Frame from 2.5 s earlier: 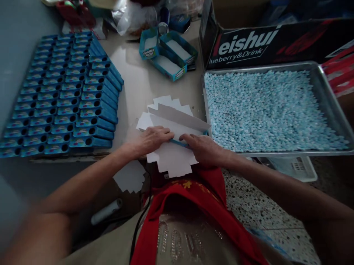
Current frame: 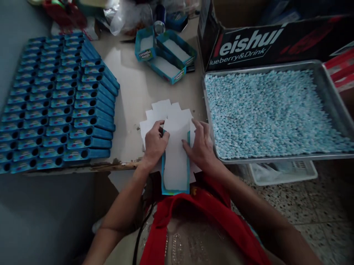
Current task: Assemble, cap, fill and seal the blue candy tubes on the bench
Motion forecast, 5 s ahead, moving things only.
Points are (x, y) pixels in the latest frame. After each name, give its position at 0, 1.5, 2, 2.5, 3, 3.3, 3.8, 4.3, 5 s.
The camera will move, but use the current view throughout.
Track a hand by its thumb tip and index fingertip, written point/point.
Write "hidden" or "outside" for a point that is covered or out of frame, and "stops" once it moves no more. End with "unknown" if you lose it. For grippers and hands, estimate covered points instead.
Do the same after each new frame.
blue and white cardboard tray: (176, 156) (180, 165) (179, 167) (178, 167) (179, 84) (179, 29) stops
blue and white cardboard tray blank: (160, 118) (160, 118) (160, 118) (160, 118) (160, 118) (172, 144) (173, 141) (173, 147) (170, 145)
left hand: (164, 132)/(167, 124) (169, 139)/(167, 131) (167, 140)/(167, 131) (167, 138)/(166, 140) (143, 116)/(137, 109) (162, 120)/(156, 108) (161, 114)/(155, 101) (154, 108)/(153, 99) (147, 102)/(143, 104)
right hand: (186, 139)/(188, 123) (177, 135)/(174, 133) (178, 141)/(173, 128) (170, 135)/(171, 137) unknown

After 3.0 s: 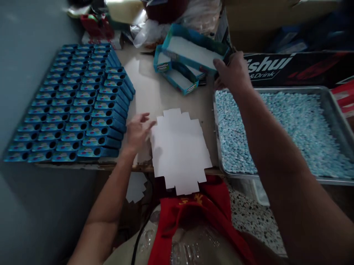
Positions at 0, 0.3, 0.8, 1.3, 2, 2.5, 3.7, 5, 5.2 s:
blue and white cardboard tray: (193, 97) (199, 49) stops
blue and white cardboard tray blank: (179, 151) (179, 150) (180, 148) (182, 154) (180, 151) (180, 151) (182, 155) (165, 143) (170, 139)
left hand: (156, 121)/(150, 113) (172, 126)/(167, 114) (172, 121)/(167, 108) (167, 115)/(167, 107) (163, 109)/(159, 110) (156, 128)/(153, 121) (174, 121)/(169, 117) (177, 122)/(179, 114) (189, 160)/(185, 150)

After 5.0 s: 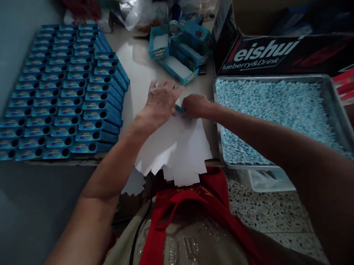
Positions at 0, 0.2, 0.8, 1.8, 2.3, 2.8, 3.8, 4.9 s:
blue and white cardboard tray blank: (163, 136) (169, 131) (174, 131) (176, 136) (182, 128) (176, 134) (181, 147) (184, 156)
left hand: (175, 113)/(177, 105) (189, 153)/(185, 142) (177, 132)/(171, 137) (174, 148)/(171, 147) (169, 122)/(172, 128) (170, 150)/(168, 146) (178, 166)/(177, 159) (174, 144)/(171, 126)
right hand: (189, 114)/(191, 114) (200, 121)/(206, 126) (198, 132)/(197, 127) (192, 151)/(191, 146) (200, 127)/(196, 131) (177, 146)/(175, 148) (186, 160)/(185, 162) (199, 143)/(194, 134)

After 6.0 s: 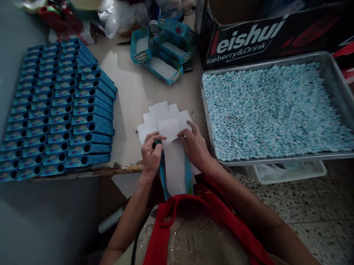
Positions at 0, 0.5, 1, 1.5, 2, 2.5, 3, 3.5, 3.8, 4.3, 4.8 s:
blue and white cardboard tray blank: (175, 162) (177, 167) (178, 168) (164, 166) (162, 163) (182, 13) (171, 36) stops
blue and white cardboard tray blank: (158, 118) (158, 118) (158, 118) (158, 118) (158, 118) (158, 118) (164, 143) (168, 159) (173, 160) (173, 155) (170, 155)
left hand: (159, 144)/(164, 139) (162, 143)/(166, 140) (165, 142)/(166, 138) (162, 144)/(158, 130) (156, 146)/(161, 142) (155, 119)/(147, 104) (152, 111)/(148, 111) (144, 135)/(149, 132) (157, 141)/(156, 125) (162, 128)/(156, 116) (157, 115)/(156, 118)
right hand: (183, 136)/(179, 136) (181, 137)/(179, 132) (176, 140)/(174, 137) (171, 136)/(170, 136) (175, 139)/(172, 140) (181, 61)/(190, 43) (172, 116)/(170, 97) (186, 127)/(183, 115) (185, 127)/(177, 120) (183, 123)/(174, 112) (179, 122)/(175, 106)

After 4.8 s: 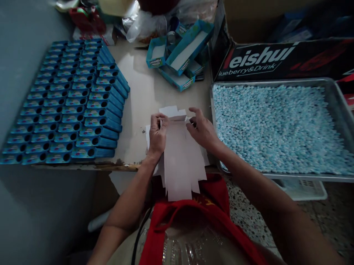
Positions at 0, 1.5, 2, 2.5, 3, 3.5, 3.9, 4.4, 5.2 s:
blue and white cardboard tray blank: (179, 156) hidden (172, 141) (172, 140) (169, 140) (175, 141) (175, 135) (175, 137) (173, 146)

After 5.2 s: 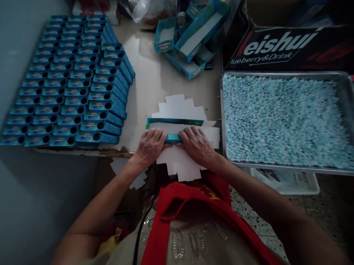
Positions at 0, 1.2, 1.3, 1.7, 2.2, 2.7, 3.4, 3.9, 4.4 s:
blue and white cardboard tray blank: (180, 132) (190, 147) (190, 150) (186, 154) (186, 153) (180, 159) (161, 138) outside outside
flat white cardboard tray blank: (181, 158) (181, 158) (181, 158) (181, 158) (181, 158) (181, 158) (181, 158) (181, 158) (182, 132)
left hand: (169, 142)/(166, 138) (175, 132)/(181, 121) (175, 133)/(181, 125) (177, 134)/(178, 129) (169, 125)/(170, 126) (173, 134)/(173, 130) (162, 113)/(161, 104) (174, 112)/(171, 95) (171, 89)/(163, 81)
right hand: (178, 143)/(179, 139) (197, 136)/(205, 120) (199, 137)/(206, 122) (196, 134)/(189, 131) (189, 135)/(189, 120) (190, 135)/(180, 130) (186, 120)/(185, 119) (193, 69)/(196, 67) (194, 109)/(197, 99)

